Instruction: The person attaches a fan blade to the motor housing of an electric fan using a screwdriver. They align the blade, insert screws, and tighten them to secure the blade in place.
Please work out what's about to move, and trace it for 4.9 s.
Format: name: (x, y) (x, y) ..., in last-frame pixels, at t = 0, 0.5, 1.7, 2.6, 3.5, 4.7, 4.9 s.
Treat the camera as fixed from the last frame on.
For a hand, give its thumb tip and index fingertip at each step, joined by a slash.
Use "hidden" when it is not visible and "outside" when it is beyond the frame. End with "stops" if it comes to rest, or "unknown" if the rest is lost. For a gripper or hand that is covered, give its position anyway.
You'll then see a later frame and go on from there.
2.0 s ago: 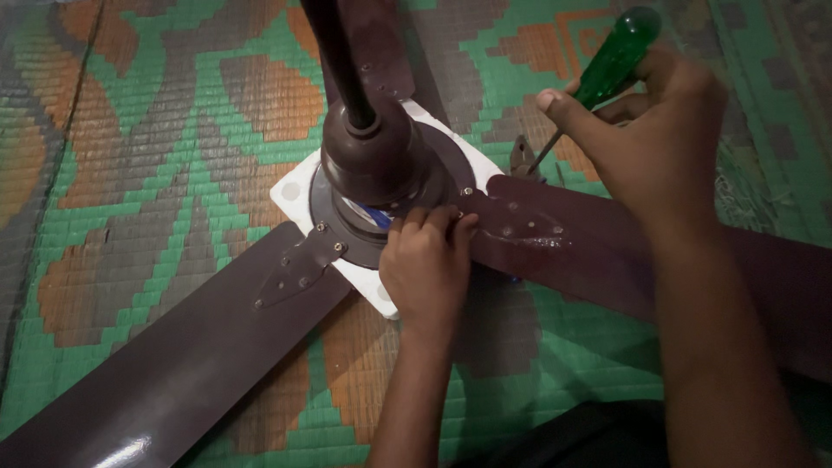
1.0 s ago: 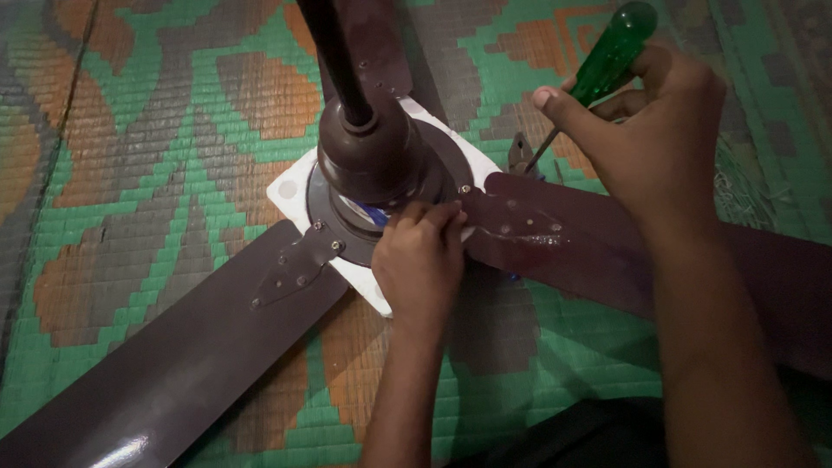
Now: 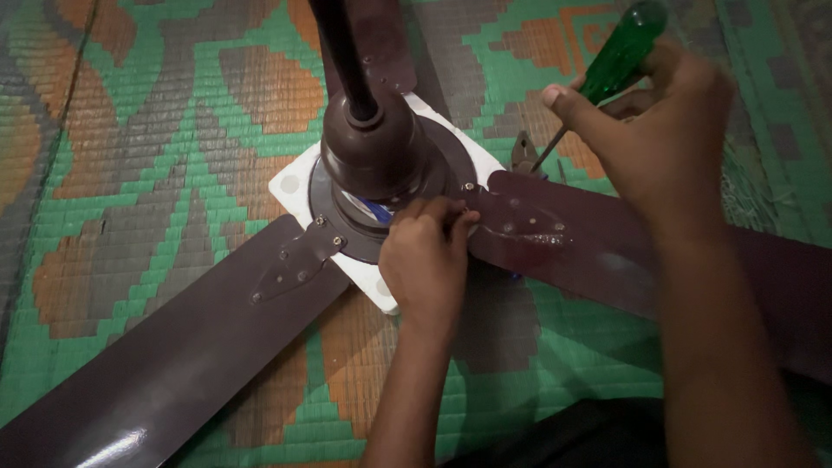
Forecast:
green-handled screwdriver: (608, 70) (610, 69) (611, 71) (514, 140) (517, 153) (501, 162) (496, 160)
left hand: (476, 214)/(456, 209) (467, 213)/(458, 201) (469, 218)/(459, 198) (425, 239)/(425, 211) (444, 232)/(443, 179) (430, 235)/(433, 188) (437, 232)/(436, 183)
right hand: (550, 84)/(584, 83) (554, 90)/(589, 85) (554, 90)/(588, 89) (482, 170)/(505, 134) (493, 172)/(512, 130) (483, 182)/(495, 139) (476, 182)/(496, 139)

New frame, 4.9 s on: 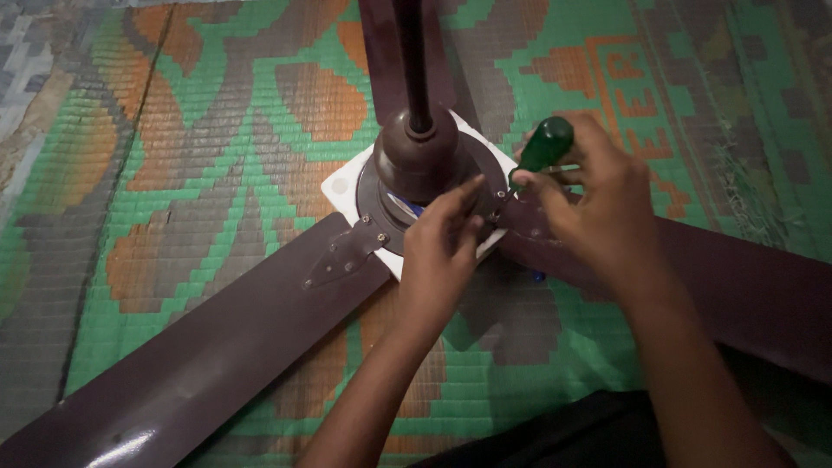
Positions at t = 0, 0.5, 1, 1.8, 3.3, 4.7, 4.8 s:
green-handled screwdriver: (537, 155) (527, 150) stops
left hand: (479, 217)/(480, 175) (510, 210)/(499, 161) (502, 198)/(499, 166) (507, 200)/(502, 171) (522, 193)/(507, 141) (511, 191)/(483, 120) (511, 191)/(473, 119)
right hand: (519, 173)/(538, 137) (497, 172)/(536, 124) (491, 177)/(519, 133) (503, 165)/(526, 129) (500, 162)/(535, 132) (486, 161)/(533, 123) (493, 176)/(511, 116)

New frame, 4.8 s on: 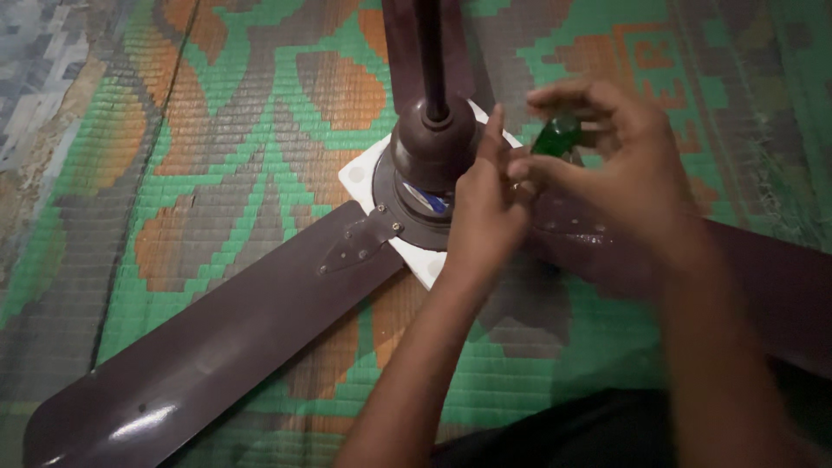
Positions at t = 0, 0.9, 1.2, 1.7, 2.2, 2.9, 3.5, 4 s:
green-handled screwdriver: (551, 144) (532, 144) (558, 142) (555, 146) (546, 141) (548, 138) (562, 143) (536, 132)
left hand: (534, 183)/(498, 107) (535, 185)/(517, 124) (535, 184)/(515, 124) (537, 185)/(523, 123) (529, 174)/(516, 118) (527, 178)/(509, 111) (552, 194)/(517, 126) (522, 176)/(503, 109)
right hand: (515, 167)/(538, 103) (524, 165)/(539, 110) (512, 161)/(561, 120) (513, 161)/(560, 124) (513, 172)/(546, 113) (530, 162)/(540, 112) (530, 162)/(546, 128) (530, 153)/(527, 110)

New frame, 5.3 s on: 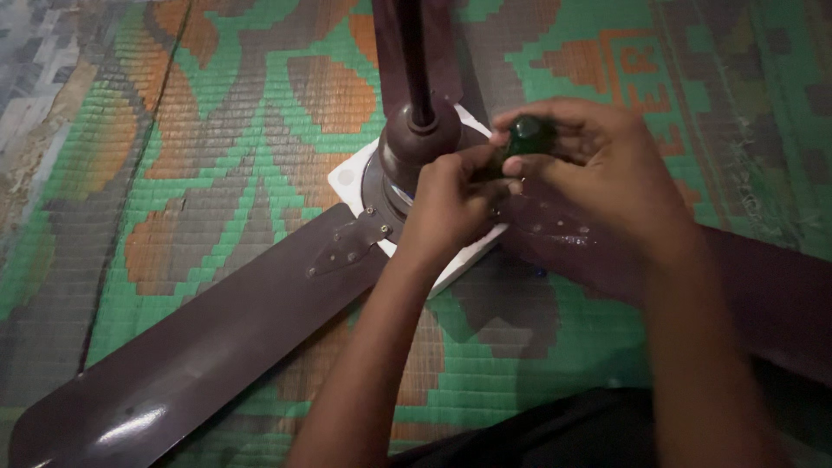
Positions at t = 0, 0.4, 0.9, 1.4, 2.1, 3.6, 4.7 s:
left hand: (514, 186)/(511, 165) (506, 184)/(504, 163) (520, 188)/(504, 169) (505, 184)/(506, 155) (514, 199)/(492, 167) (497, 200)/(493, 171) (510, 192)/(509, 157)
right hand: (511, 169)/(507, 122) (494, 159)/(531, 129) (493, 150)/(549, 138) (513, 161)/(509, 123) (499, 155)/(543, 140) (483, 164)/(511, 134) (517, 175)/(505, 136)

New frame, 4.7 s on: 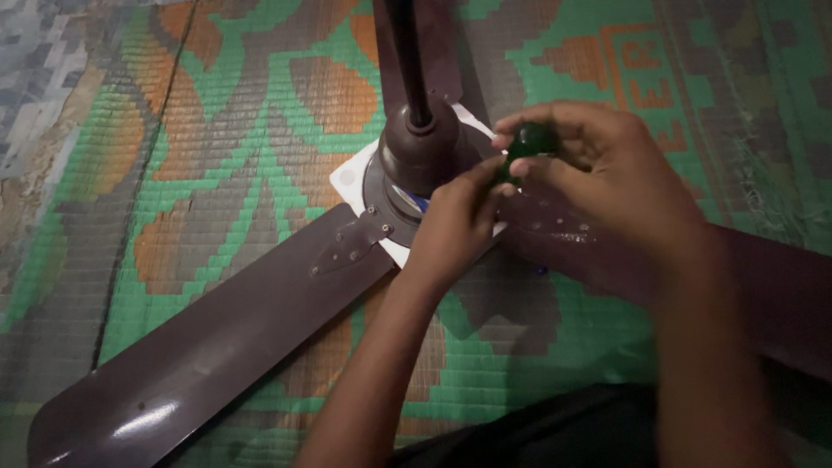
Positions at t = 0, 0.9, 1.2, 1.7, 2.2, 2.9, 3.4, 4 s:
green-handled screwdriver: (525, 149) (522, 158) (526, 155) (509, 157) (510, 157) (511, 161) (511, 153) (534, 145)
left hand: (510, 186)/(509, 150) (499, 205)/(506, 153) (515, 202)/(504, 156) (490, 202)/(501, 177) (495, 195)/(506, 159) (500, 204)/(517, 154) (506, 186)/(498, 160) (514, 178)/(511, 151)
right hand: (515, 169)/(503, 129) (501, 157)/(540, 141) (502, 147)/(540, 143) (484, 173)/(496, 126) (514, 156)/(500, 121) (506, 172)/(510, 131) (497, 171)/(507, 134) (513, 168)/(518, 118)

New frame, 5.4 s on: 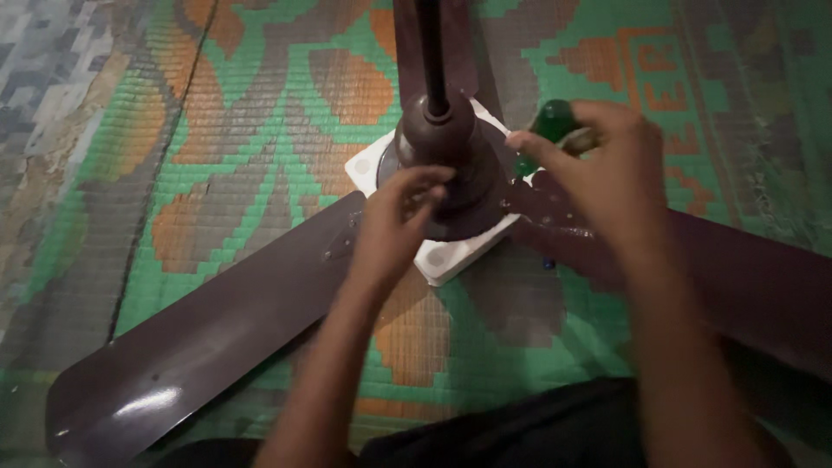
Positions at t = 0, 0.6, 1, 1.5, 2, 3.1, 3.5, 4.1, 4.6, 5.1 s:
green-handled screwdriver: (541, 138) (584, 135) (525, 154) (525, 154) (525, 154) (525, 154) (525, 154) (525, 154) (525, 154) hidden
brown three-blade ceiling fan: (443, 161) (443, 161) (443, 161) (440, 180) (443, 184) (436, 183) (430, 182) (426, 182) (429, 181) (435, 179)
left hand: (442, 193)/(448, 174) (405, 247)/(385, 238) (411, 282)/(361, 215) (344, 266)/(356, 216) (347, 266)/(355, 212) (403, 254)/(388, 218) (410, 262)/(397, 221) stops
right hand: (516, 139)/(543, 136) (591, 146)/(607, 129) (556, 163)/(574, 150) (543, 201)/(566, 197) (547, 205)/(564, 210) (526, 190)/(539, 159) (397, 124)/(427, 27) (412, 90)/(423, 53) (395, 200)/(437, 108) (443, 199)/(478, 92)

